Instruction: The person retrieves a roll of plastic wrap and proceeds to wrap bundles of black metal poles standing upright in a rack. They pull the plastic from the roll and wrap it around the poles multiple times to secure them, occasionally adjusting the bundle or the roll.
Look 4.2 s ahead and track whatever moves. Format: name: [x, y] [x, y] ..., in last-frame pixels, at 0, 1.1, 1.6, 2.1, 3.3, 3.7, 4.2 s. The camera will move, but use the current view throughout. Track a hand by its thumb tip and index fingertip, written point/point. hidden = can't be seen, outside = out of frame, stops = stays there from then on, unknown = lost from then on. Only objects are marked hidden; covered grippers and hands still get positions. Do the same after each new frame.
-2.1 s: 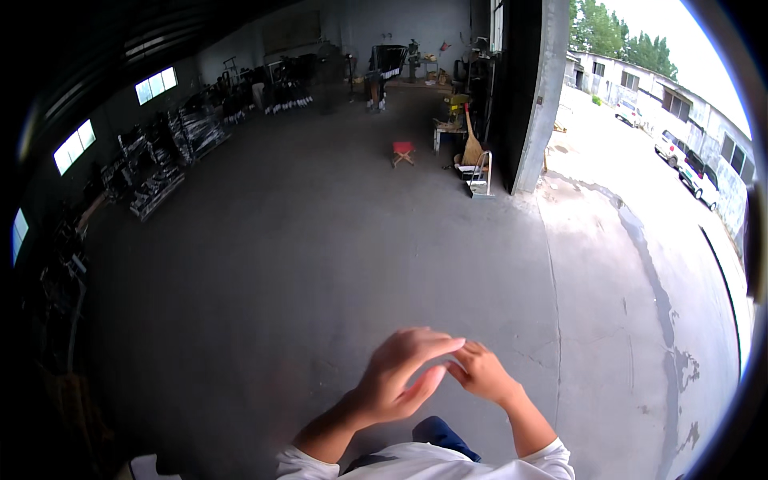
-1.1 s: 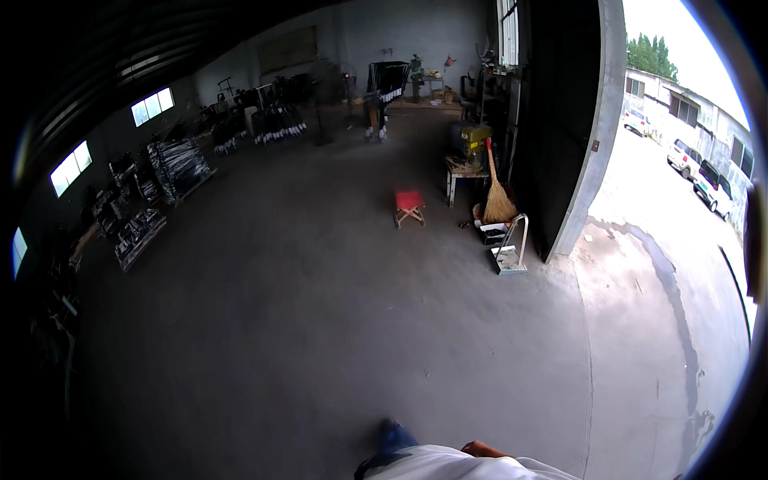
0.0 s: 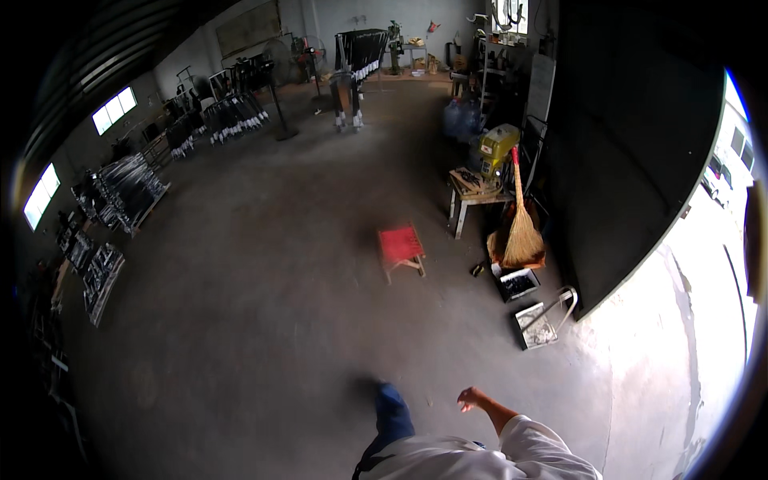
left hand: [340, 479]/outside [309, 289]/[310, 292] [304, 214]/[304, 217] [347, 161]/[348, 163] [408, 91]/[410, 93] [425, 68]/[430, 69] [444, 58]/[447, 60]
right hand: [458, 404]/[456, 403] [419, 260]/[419, 262] [393, 210]/[393, 212] [415, 186]/[413, 187] [437, 98]/[435, 98] [420, 64]/[419, 62] [456, 71]/[456, 72]

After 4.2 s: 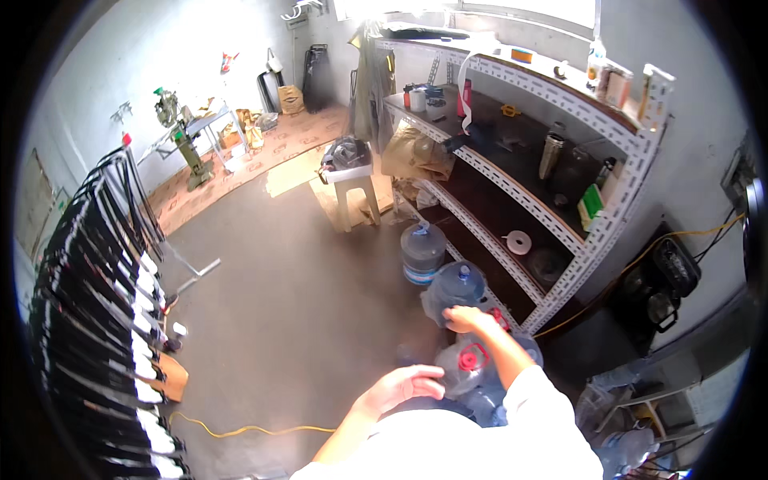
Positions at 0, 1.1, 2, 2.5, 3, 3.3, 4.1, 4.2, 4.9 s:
roll of clear plastic wrap: [418, 101] [418, 101] [415, 100] [291, 151] [232, 245] [208, 285] [144, 361] [139, 369] [144, 434]
left hand: [414, 367]/[438, 365] [333, 277]/[335, 278] [331, 251]/[334, 251] [284, 182]/[298, 174] [246, 240]/[222, 255] [219, 279]/[202, 291] [146, 368]/[138, 373] [145, 379]/[137, 383] [139, 437]/[131, 436]
right hand: [449, 326]/[448, 322] [422, 117]/[426, 110] [417, 100]/[425, 99] [304, 143]/[295, 147] [227, 231]/[222, 255] [200, 270]/[203, 300] [137, 346]/[146, 385] [132, 352]/[139, 392] [149, 422]/[156, 447]

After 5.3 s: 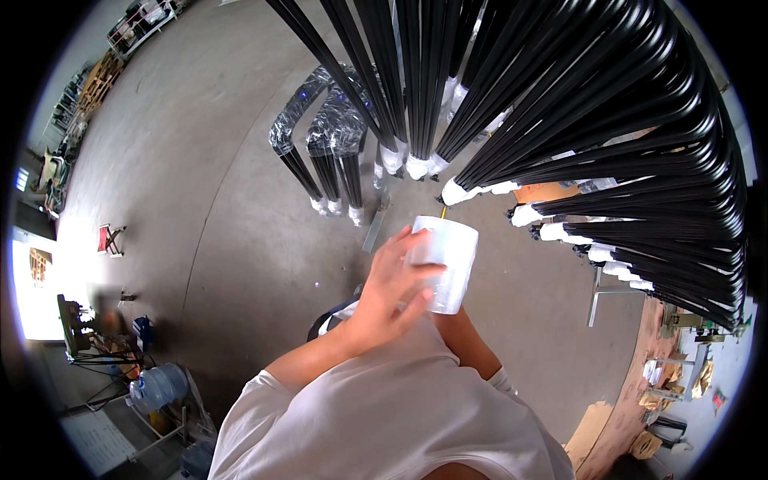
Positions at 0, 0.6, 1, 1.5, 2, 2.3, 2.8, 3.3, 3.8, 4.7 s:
roll of clear plastic wrap: [442, 264] [467, 242] [445, 248] [453, 239] [438, 231] [444, 240] [466, 243] [483, 239] [484, 241] [473, 247]
left hand: [423, 288]/[438, 272] [465, 284]/[437, 209] [394, 229]/[460, 240] [445, 272]/[422, 217] [384, 223]/[439, 229] [400, 228]/[457, 241] [427, 238]/[433, 229] [451, 237]/[464, 220] [449, 237]/[458, 226] [422, 228]/[442, 212]
right hand: [470, 244]/[422, 227] [511, 229]/[485, 204] [506, 245]/[465, 218] [486, 228]/[479, 219] [467, 253]/[479, 238] [480, 247]/[494, 197] [496, 253]/[501, 210] [470, 258]/[502, 220] [466, 259]/[501, 224] [503, 231]/[494, 216]

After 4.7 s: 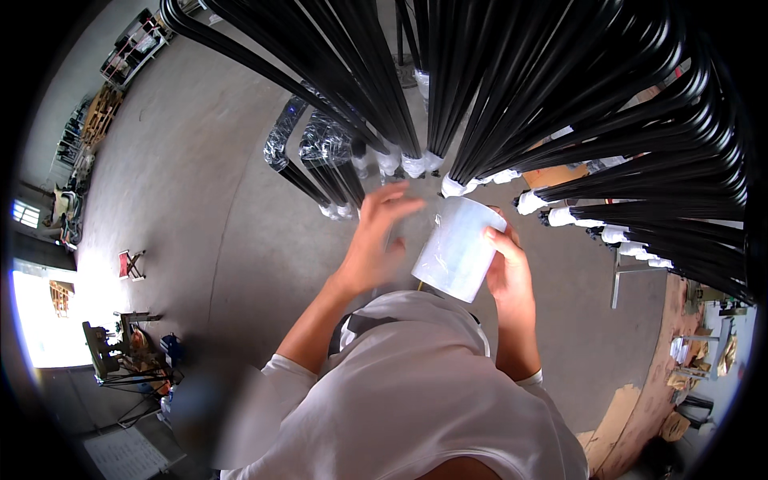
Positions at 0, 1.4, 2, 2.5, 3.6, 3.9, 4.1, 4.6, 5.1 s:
roll of clear plastic wrap: [458, 248] [427, 160] [471, 186] [451, 175] [409, 220] [414, 202] [415, 202] [399, 242] [378, 253]
bundle of bent black metal poles: [342, 66] [303, 49] [307, 50] [333, 10] [392, 68] [401, 84] [419, 84] [418, 89] [374, 72]
left hand: [405, 234]/[421, 217] [336, 81]/[347, 81] [319, 90]/[347, 86] [343, 66]/[352, 86] outside [369, 143]/[394, 152] [368, 191]/[387, 198] [369, 179]/[380, 180] [349, 236]/[367, 220]
right hand: [486, 230]/[480, 214] [435, 128]/[423, 121] [482, 152]/[455, 149] [463, 147]/[451, 129] [445, 196]/[417, 157] [450, 181]/[421, 153] [448, 186]/[420, 162] [422, 224]/[408, 214] [399, 223]/[386, 224]

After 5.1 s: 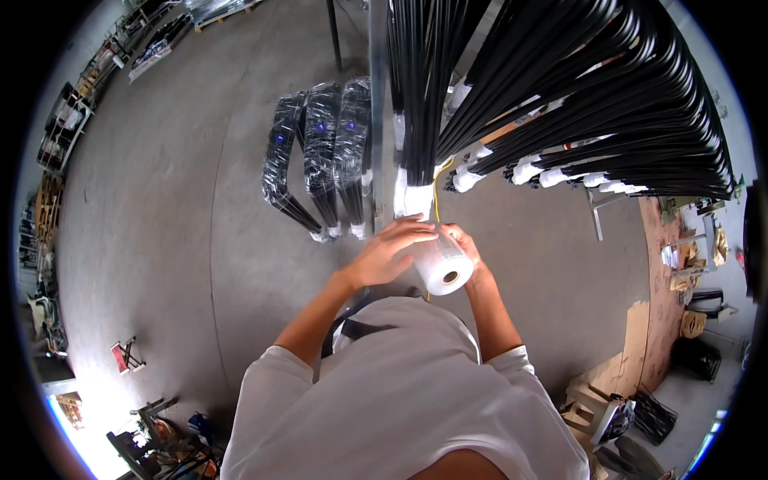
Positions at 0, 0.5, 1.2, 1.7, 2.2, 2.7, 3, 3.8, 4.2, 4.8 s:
roll of clear plastic wrap: [440, 260] [451, 271] [437, 262] [435, 282] [445, 305] [435, 306] [439, 299] [482, 379] [469, 315] [421, 249]
smartphone: hidden hidden hidden [308, 257] [353, 242] [362, 258] [355, 264] hidden hidden hidden
left hand: [411, 253]/[428, 232] [325, 346]/[324, 343] [330, 346]/[332, 340] [300, 307]/[294, 275] [343, 279]/[363, 231] [320, 235]/[377, 234] [315, 231]/[368, 228] [306, 349]/[311, 339] [318, 337]/[322, 332] [313, 340]/[323, 332]
right hand: [445, 226]/[431, 230] [458, 246]/[446, 246] [441, 236]/[421, 240] [448, 241]/[394, 236] [473, 271]/[399, 235] [459, 268]/[397, 238] [460, 259]/[407, 235] [440, 430]/outside [404, 390]/[523, 220] [434, 217]/[415, 216]

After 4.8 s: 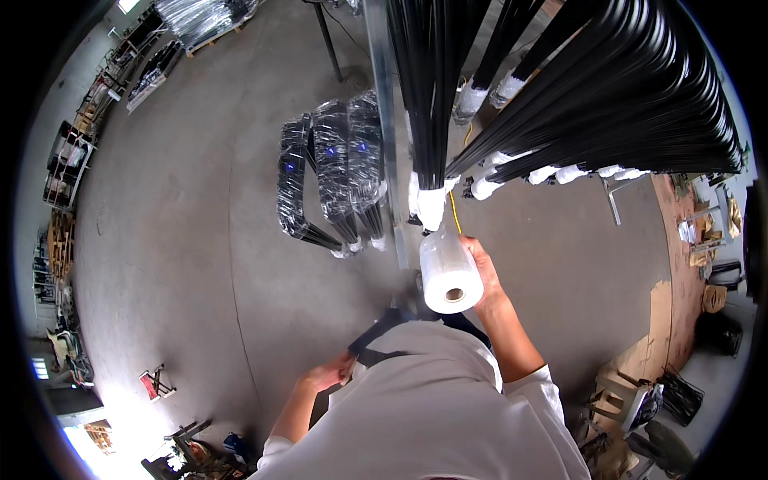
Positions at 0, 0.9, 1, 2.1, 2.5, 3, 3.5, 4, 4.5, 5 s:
roll of clear plastic wrap: [449, 272] [476, 276] [482, 271] [477, 213] [498, 212] [435, 206] [452, 208] [447, 207] [398, 304] [460, 315]
bundle of bent black metal poles: [428, 78] [428, 78] [428, 78] [428, 78] [428, 78] [428, 78] [428, 78] [496, 97] [491, 115] [466, 151]
left hand: [347, 364]/[356, 354] [446, 289]/[453, 272] [468, 272]/[462, 255] [396, 173]/[398, 175] [413, 182]/[412, 189] [437, 232]/[426, 237] [457, 222]/[444, 196] [446, 220]/[448, 204] [390, 328]/[397, 275] [456, 349]/[454, 286]
right hand: [460, 239]/[441, 239] [467, 230]/[447, 240] [471, 228]/[452, 234] [461, 220]/[489, 208] [482, 223]/[514, 204] [450, 216]/[445, 203] [504, 243]/[501, 229] [470, 248]/[461, 242] [464, 251]/[455, 240] [477, 232]/[468, 223]

